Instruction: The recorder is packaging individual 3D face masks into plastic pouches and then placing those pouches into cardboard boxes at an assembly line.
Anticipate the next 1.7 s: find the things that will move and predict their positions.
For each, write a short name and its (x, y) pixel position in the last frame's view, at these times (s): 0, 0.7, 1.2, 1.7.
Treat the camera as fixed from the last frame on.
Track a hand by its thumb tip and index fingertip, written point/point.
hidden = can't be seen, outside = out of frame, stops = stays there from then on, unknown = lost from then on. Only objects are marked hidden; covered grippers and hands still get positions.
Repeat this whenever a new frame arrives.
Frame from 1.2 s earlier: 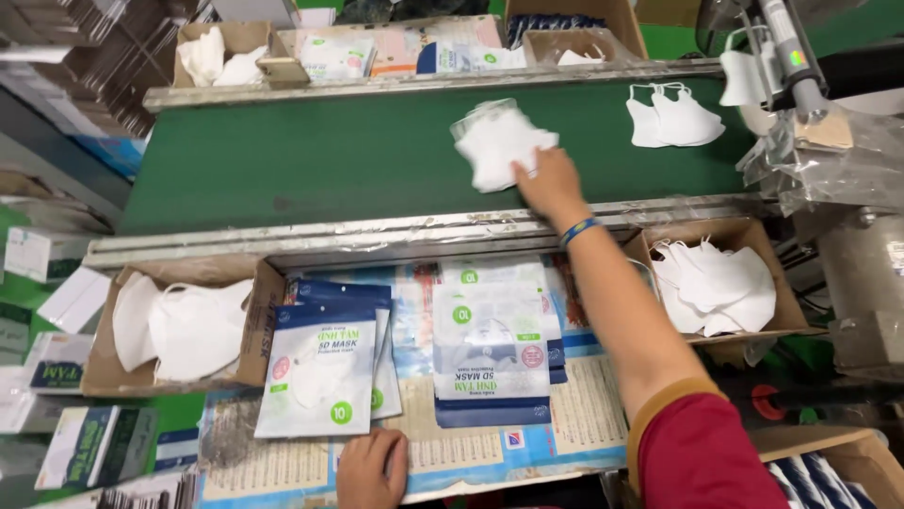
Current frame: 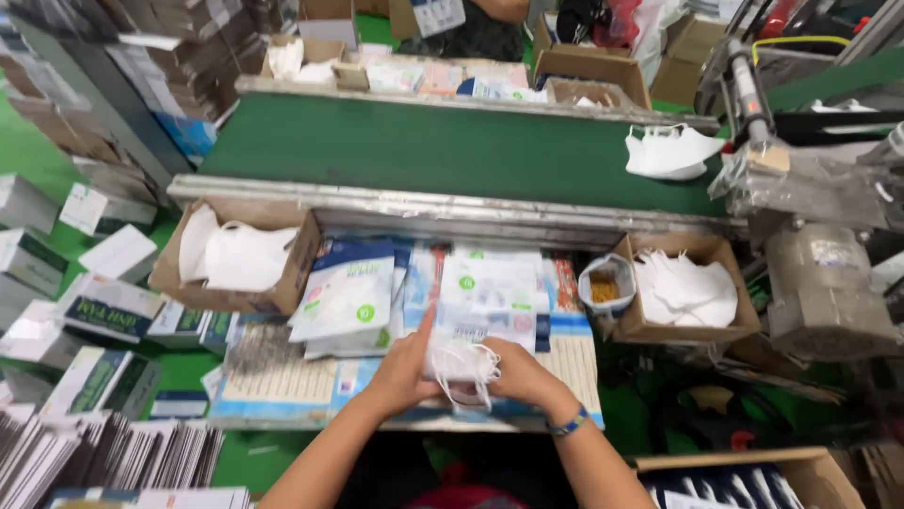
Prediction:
stack of white face masks: (460, 365) (465, 447) (466, 482) (475, 476)
white and blue plastic mask pouch: (487, 314) (487, 314) (474, 335) (498, 362)
left hand: (452, 391)/(430, 304) (429, 472)/(443, 427) (464, 478)/(467, 426) (447, 452)/(468, 435)
right hand: (477, 378)/(471, 352) (470, 495)/(462, 467) (482, 408)/(491, 405) (499, 396)/(485, 389)

